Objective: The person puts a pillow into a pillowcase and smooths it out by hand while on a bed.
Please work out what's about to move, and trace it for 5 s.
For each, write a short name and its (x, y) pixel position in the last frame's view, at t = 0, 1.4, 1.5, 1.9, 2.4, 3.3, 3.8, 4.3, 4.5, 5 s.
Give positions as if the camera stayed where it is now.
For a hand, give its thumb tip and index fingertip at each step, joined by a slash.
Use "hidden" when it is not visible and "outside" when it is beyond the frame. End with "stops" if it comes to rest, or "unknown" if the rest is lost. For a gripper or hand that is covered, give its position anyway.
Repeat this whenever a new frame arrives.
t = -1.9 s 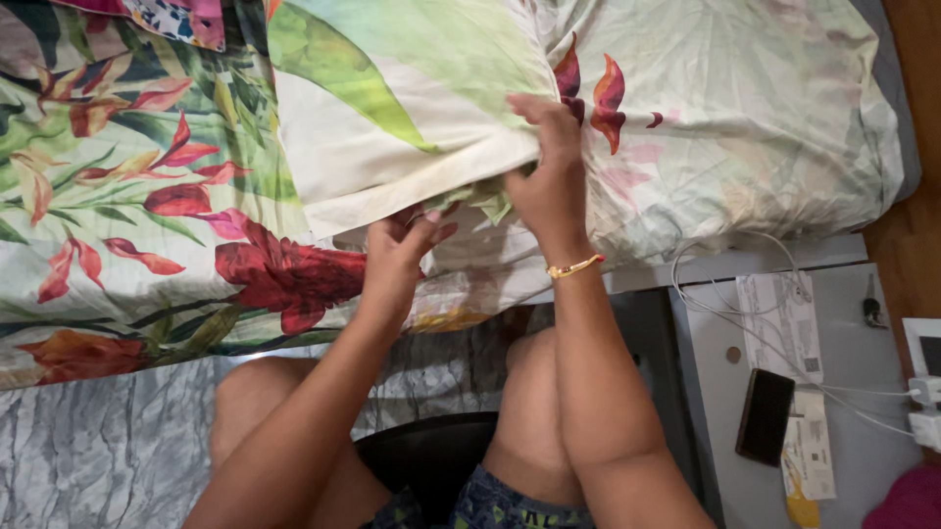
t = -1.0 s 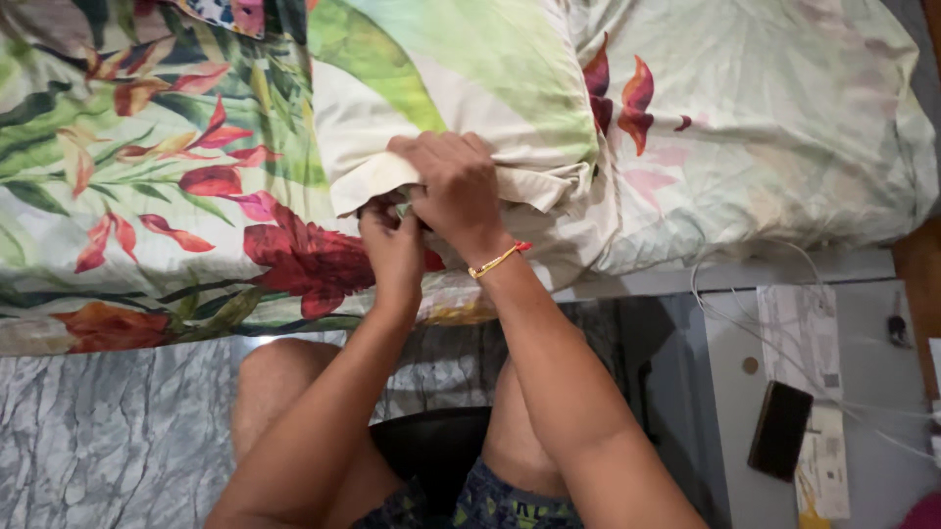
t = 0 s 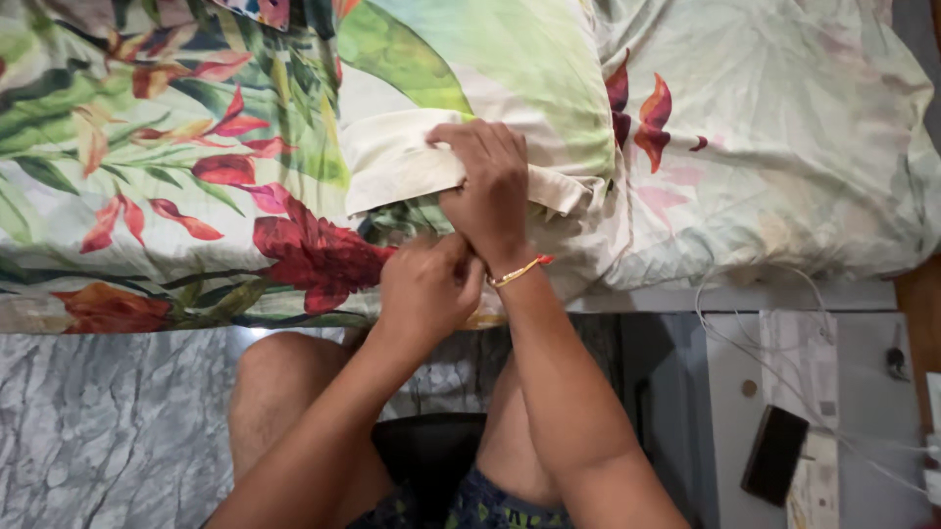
pillow in cream floral pillowcase: (470, 81) (434, 61) (441, 54) (459, 51) (447, 42) (453, 4) (453, 11) (442, 26) (433, 20) (448, 42)
left hand: (475, 261)/(462, 264) (457, 186)/(456, 165) (447, 184)/(444, 163) (447, 168)/(443, 149) (437, 142)/(431, 124) (407, 52)/(395, 43) (423, 50)/(410, 38) (427, 212)/(414, 173) (438, 207)/(432, 186) (414, 72)/(352, 13)
right hand: (456, 162)/(440, 136) (433, 176)/(438, 166) (480, 158)/(483, 151) (517, 151)/(517, 148) (491, 136)/(495, 135) (520, 16)/(527, 21) outside/(526, 1) (494, 158)/(511, 155) (464, 200)/(480, 203) (519, 65)/(563, 33)

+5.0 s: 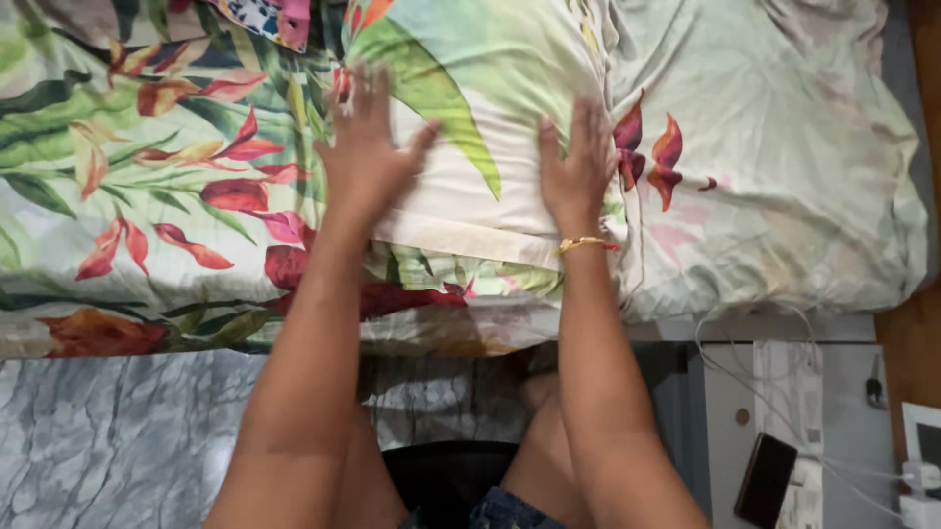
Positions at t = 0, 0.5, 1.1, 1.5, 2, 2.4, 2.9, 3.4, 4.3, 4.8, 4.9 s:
pillow in cream floral pillowcase: (473, 106) (467, 106) (480, 106) (482, 111) (477, 97) (477, 110) (475, 111) (466, 99) (519, 57) (525, 59) (526, 64)
left hand: (443, 136)/(384, 76) (410, 111)/(355, 64) (417, 150)/(367, 101) (393, 156)/(379, 153) (432, 174)/(428, 175) (413, 171)/(404, 168) (437, 294)/(438, 175) (412, 195)/(431, 158) (446, 184)/(420, 89) (417, 184)/(403, 127) (425, 179)/(407, 147)
right hand: (539, 129)/(580, 100) (540, 115)/(571, 88) (611, 148)/(613, 164) (614, 178)/(618, 186) (542, 156)/(542, 155) (555, 157)/(565, 159) (558, 141)/(557, 171) (574, 138)/(577, 138) (616, 89)/(631, 75) (520, 181)/(512, 119) (501, 185)/(517, 116)

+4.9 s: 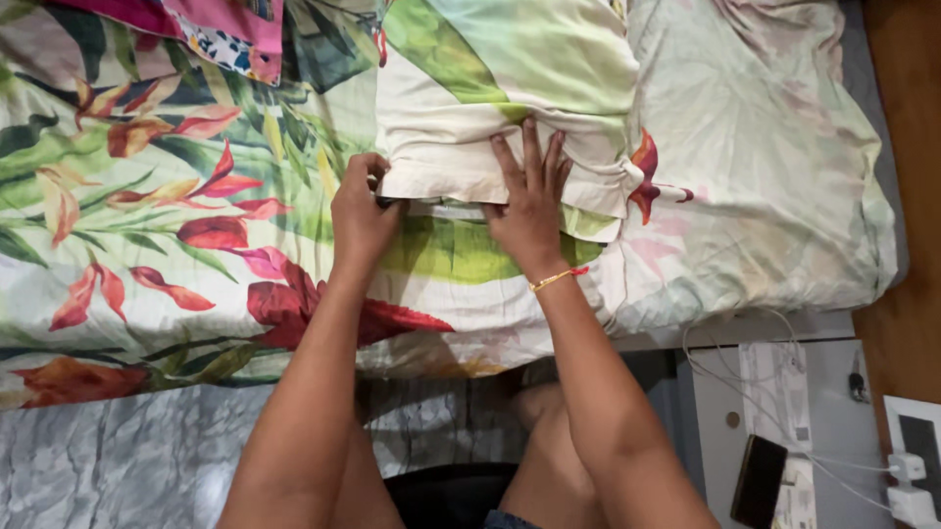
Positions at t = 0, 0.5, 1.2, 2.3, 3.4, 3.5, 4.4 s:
pillow in cream floral pillowcase: (504, 81) (500, 97) (514, 114) (517, 62) (499, 96) (499, 95) (500, 111)
left hand: (403, 201)/(383, 170) (436, 225)/(442, 196) (445, 258)/(450, 209) (445, 226)/(444, 199) (435, 216)/(429, 198) (429, 203)/(419, 192) (437, 257)/(436, 215)
right hand: (483, 205)/(496, 136) (454, 200)/(450, 167) (459, 219)/(452, 181) (438, 244)/(411, 228) (452, 231)/(461, 199) (454, 229)/(447, 208) (435, 270)/(459, 258)

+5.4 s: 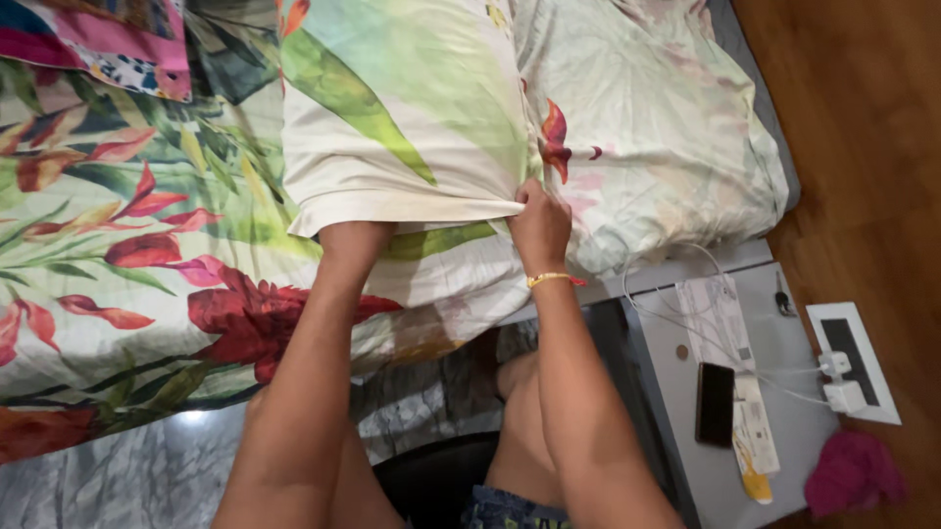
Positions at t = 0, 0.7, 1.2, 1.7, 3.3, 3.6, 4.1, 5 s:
pillow in cream floral pillowcase: (404, 91) (402, 93) (388, 60) outside outside outside (421, 2) outside
left hand: (394, 197)/(388, 174) (362, 253)/(340, 211) (306, 196)/(270, 148) outside outside outside outside outside
right hand: (507, 206)/(521, 202) (506, 165)/(531, 118) (515, 149)/(524, 98) outside outside outside outside outside

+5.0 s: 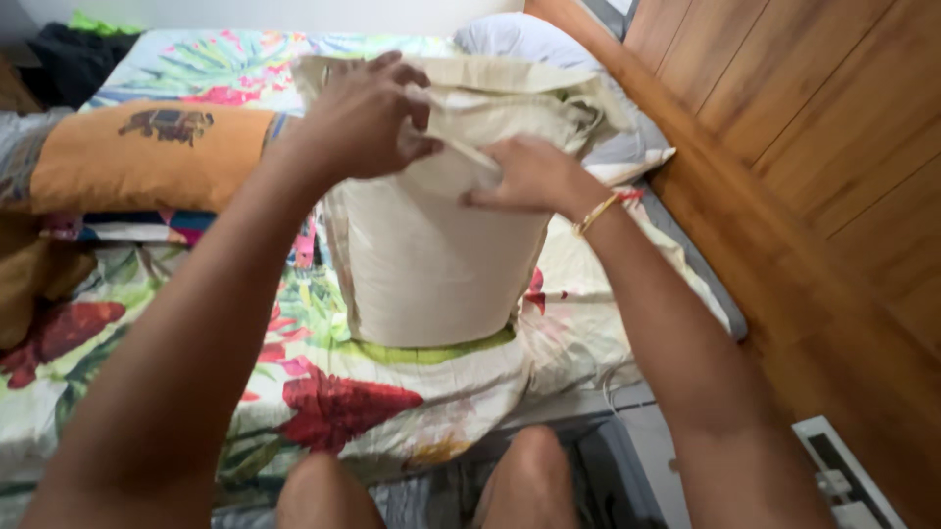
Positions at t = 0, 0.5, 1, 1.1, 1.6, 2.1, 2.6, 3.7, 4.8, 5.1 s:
pillow in cream floral pillowcase: (441, 213) (453, 235) (428, 237) (422, 234) (457, 221) (470, 233) (442, 246) (449, 253) (447, 238) (445, 238)
left hand: (432, 152)/(413, 135) (442, 167)/(415, 147) (439, 201)/(420, 183) (439, 196)/(420, 181) (425, 158)/(385, 148) (462, 152)/(441, 144) (413, 162)/(393, 153) (394, 179)/(363, 158) (412, 153)/(386, 137) (358, 163)/(331, 125)
right hand: (464, 206)/(481, 163) (452, 198)/(478, 179) (450, 190)/(475, 168) (453, 192)/(476, 172) (515, 173)/(549, 158) (513, 165)/(523, 154) (502, 165)/(532, 162) (518, 172)/(547, 152) (443, 152)/(471, 151) (546, 179)/(559, 145)

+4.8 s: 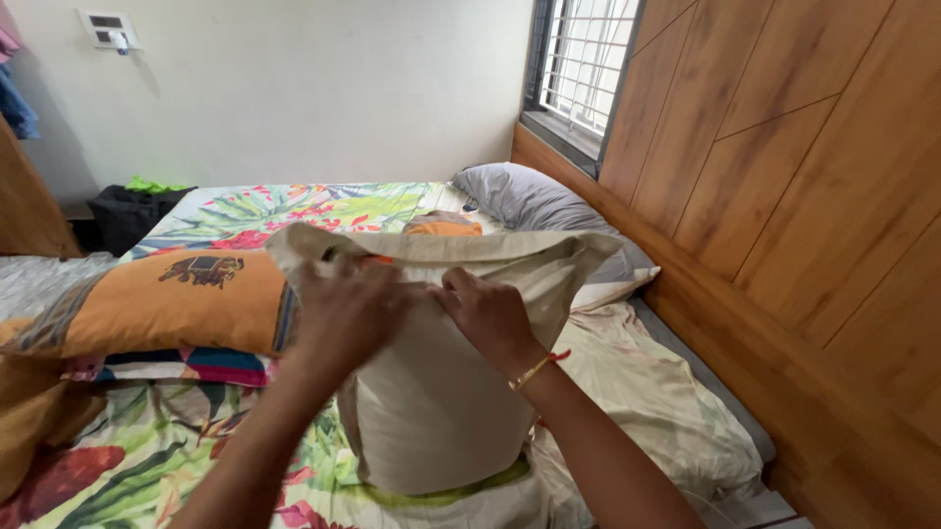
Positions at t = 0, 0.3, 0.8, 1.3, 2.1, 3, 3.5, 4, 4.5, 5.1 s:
pillow in cream floral pillowcase: (438, 367) (437, 365) (441, 358) (443, 356) (439, 360) (433, 336) (433, 341) (438, 301) (461, 349) (472, 364)
left hand: (407, 299)/(386, 287) (364, 310)/(343, 280) (322, 280)/(305, 262) (305, 309)/(303, 284) (337, 308)/(328, 283) (288, 268)/(266, 276) (287, 243)/(269, 249) (272, 225)/(278, 229) (339, 272)/(310, 232) (463, 278)/(470, 251)
right hand: (433, 295)/(456, 292) (521, 309)/(531, 279) (553, 284)/(571, 239) (576, 281)/(565, 256) (555, 310)/(561, 278) (557, 240)/(568, 243) (579, 237)/(580, 233) (591, 208)/(590, 210) (577, 247)/(601, 226) (495, 345)/(513, 319)

